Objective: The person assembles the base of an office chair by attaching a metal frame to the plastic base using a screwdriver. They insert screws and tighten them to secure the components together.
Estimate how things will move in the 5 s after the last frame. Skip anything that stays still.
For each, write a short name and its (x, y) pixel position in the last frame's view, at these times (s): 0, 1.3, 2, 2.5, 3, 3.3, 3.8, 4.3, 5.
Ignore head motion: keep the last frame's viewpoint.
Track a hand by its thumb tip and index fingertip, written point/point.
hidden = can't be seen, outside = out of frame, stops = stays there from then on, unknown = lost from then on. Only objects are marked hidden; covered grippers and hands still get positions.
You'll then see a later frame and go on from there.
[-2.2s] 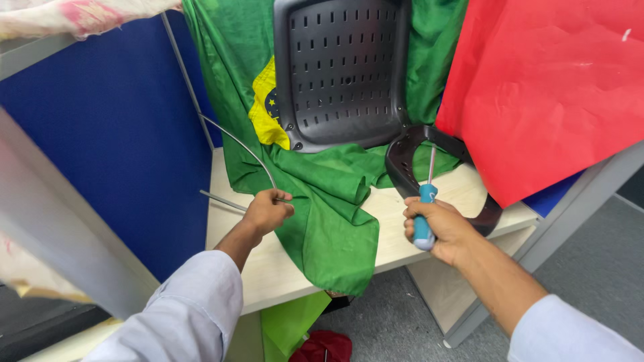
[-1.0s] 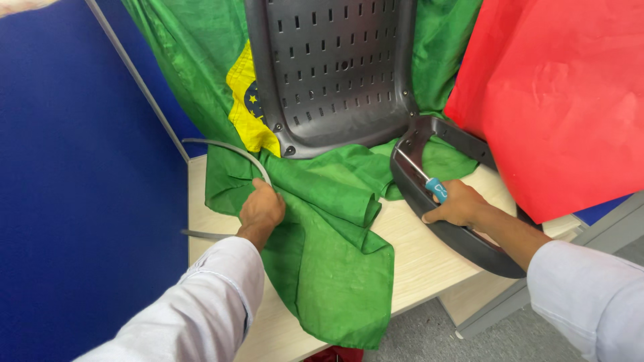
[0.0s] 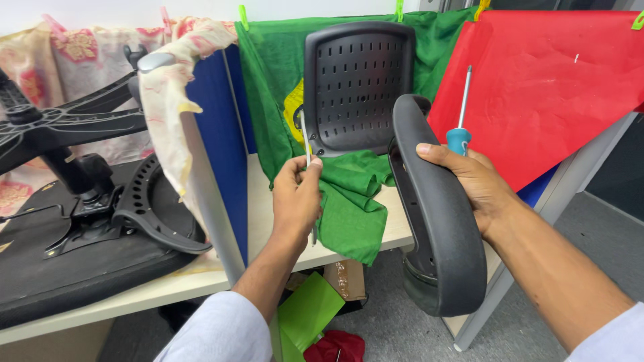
teal-handled screwdriver: (459, 136) outside outside outside outside outside outside (39, 301) (82, 260)
black plastic loop armrest: (438, 206) outside outside outside outside outside outside outside outside
curved silver trim strip: (309, 161) outside outside outside outside outside outside outside outside
left hand: (318, 162)/(319, 166) outside outside outside outside outside outside outside outside
right hand: (423, 148)/(414, 161) outside outside outside outside outside outside (61, 225)/(49, 248) (92, 201)/(93, 207)

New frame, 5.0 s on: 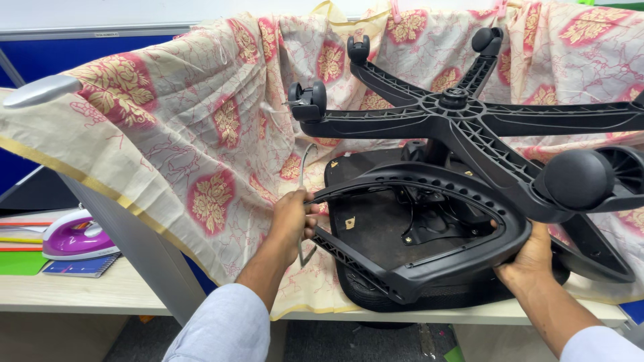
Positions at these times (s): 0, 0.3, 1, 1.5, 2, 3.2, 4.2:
teal-handled screwdriver: (533, 265) (529, 251) (539, 262) (532, 274) (528, 273) (555, 257) (541, 245)
black plastic loop armrest: (418, 234) (416, 239) (394, 231) (387, 225) (386, 226) (389, 225) (392, 227)
curved silver trim strip: (302, 196) (349, 191) (424, 196) (440, 194) (431, 196) (435, 202) (439, 196)
left hand: (301, 193)/(311, 199) (348, 171)/(351, 175) (452, 218)/(447, 221) (475, 216)/(466, 224) (466, 216)/(457, 222) (470, 209)/(477, 218) (508, 213)/(512, 233)
right hand: (531, 204)/(512, 208) (522, 227)/(508, 230) (512, 234)/(517, 263) (495, 257)/(503, 271) (500, 256)/(506, 273) (522, 245)/(525, 238) (518, 231)/(513, 233)

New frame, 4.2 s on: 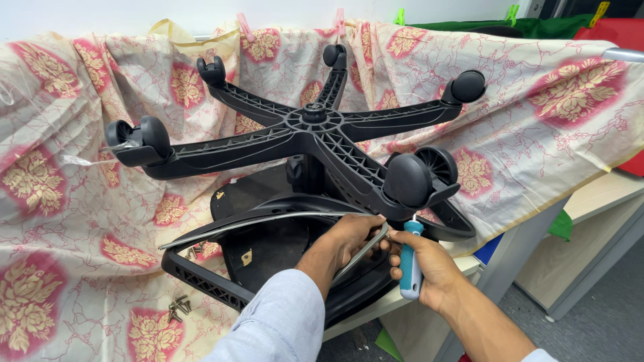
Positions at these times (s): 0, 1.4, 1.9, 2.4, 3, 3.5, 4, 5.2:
teal-handled screwdriver: (412, 239) (423, 251) (414, 254) (414, 260) (414, 263) (417, 259) stops
black plastic loop armrest: (282, 261) (285, 257) (292, 264) (291, 266) (293, 266) stops
left hand: (382, 215)/(389, 233) (395, 246)/(380, 257) (362, 267)/(359, 264) (363, 283)/(358, 277) (364, 281)/(356, 289) (356, 261)/(353, 289) (368, 271)/(343, 294) (329, 276)/(338, 286)
right hand: (392, 232)/(389, 235) (400, 241)/(404, 252) (381, 252)/(399, 263) (385, 252)/(397, 265) (384, 258)/(394, 271) (385, 256)/(396, 266) (385, 254)/(396, 265) (389, 248)/(396, 263)

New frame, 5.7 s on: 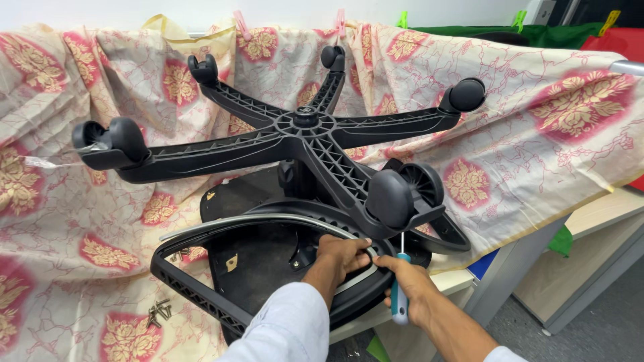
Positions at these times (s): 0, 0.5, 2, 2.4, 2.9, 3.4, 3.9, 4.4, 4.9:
curved silver trim strip: (310, 221) (308, 216) (301, 217) (297, 217) (297, 217) (301, 217) (301, 218) (305, 219) (307, 218)
left hand: (369, 241)/(365, 246) (358, 236)/(361, 243) (222, 214)/(238, 226) (200, 212)/(196, 216) (166, 224)/(191, 224) (159, 231)/(174, 232) (162, 230)/(182, 233) (204, 214)/(193, 223) (236, 220)/(238, 220)

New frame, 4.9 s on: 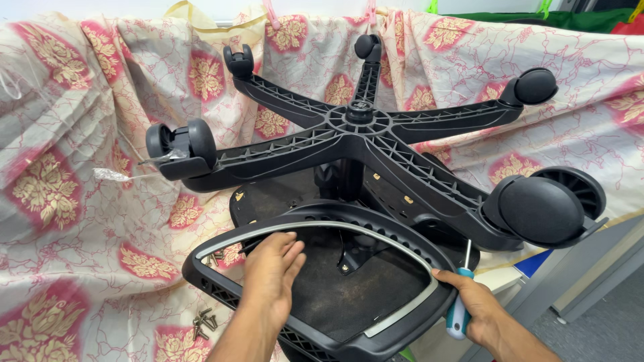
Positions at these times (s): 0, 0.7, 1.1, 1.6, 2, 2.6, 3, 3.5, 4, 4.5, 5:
teal-handled screwdriver: (464, 282) (477, 298) outside hidden outside outside (423, 306) (346, 324) (339, 326) (342, 321) (347, 316)
black plastic loop armrest: (324, 280) (330, 293) (358, 343) outside outside (323, 285) (325, 273) (342, 280) (352, 279) stops
curved silver trim strip: (350, 226) (367, 237) (403, 264) hidden hidden hidden hidden hidden hidden hidden hidden
left hand: (290, 237)/(285, 235) (330, 221)/(321, 216) (339, 232)/(325, 248) (284, 341)/(287, 300) outside/(287, 341) (261, 300)/(262, 281) (292, 299)/(289, 283) (312, 305)/(301, 301) (306, 308)/(292, 306) (291, 286)/(298, 279) (293, 288)/(298, 280)
right hand: (435, 273)/(435, 286) (438, 295)/(442, 288) outside/(496, 344) unknown

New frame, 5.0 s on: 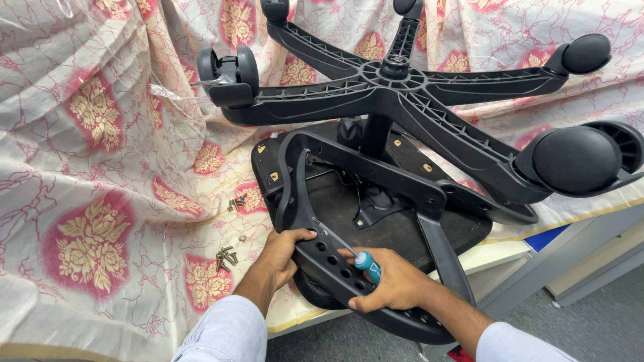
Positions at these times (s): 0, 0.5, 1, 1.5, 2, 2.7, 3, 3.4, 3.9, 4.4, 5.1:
teal-handled screwdriver: (362, 260) (357, 269) (354, 279) (350, 311) (354, 325) (354, 330) (360, 306) (360, 280) (360, 281) (358, 282) (359, 288)
black plastic loop armrest: (367, 231) (363, 224) (357, 225) (354, 236) (346, 236) (343, 234) (351, 230) (354, 223) (360, 216) (358, 218) (360, 224)
left hand: (312, 233)/(315, 228) (311, 238)/(311, 220) (308, 246)/(304, 219) (303, 265)/(301, 257) (301, 270)/(290, 255) (297, 269)/(290, 251) (302, 249)/(300, 237) (249, 231)/(249, 223) (234, 245)/(238, 238) (234, 241)/(237, 240) (223, 213)/(227, 217)
right hand: (358, 306)/(341, 259) (356, 314)/(337, 257) (355, 320)/(337, 259) (352, 343)/(330, 277) (357, 345)/(334, 287) (358, 343)/(345, 294) (364, 333)/(345, 274) (359, 308)/(347, 253) (358, 307)/(351, 257) (357, 309)/(351, 259) (359, 316)/(350, 265)

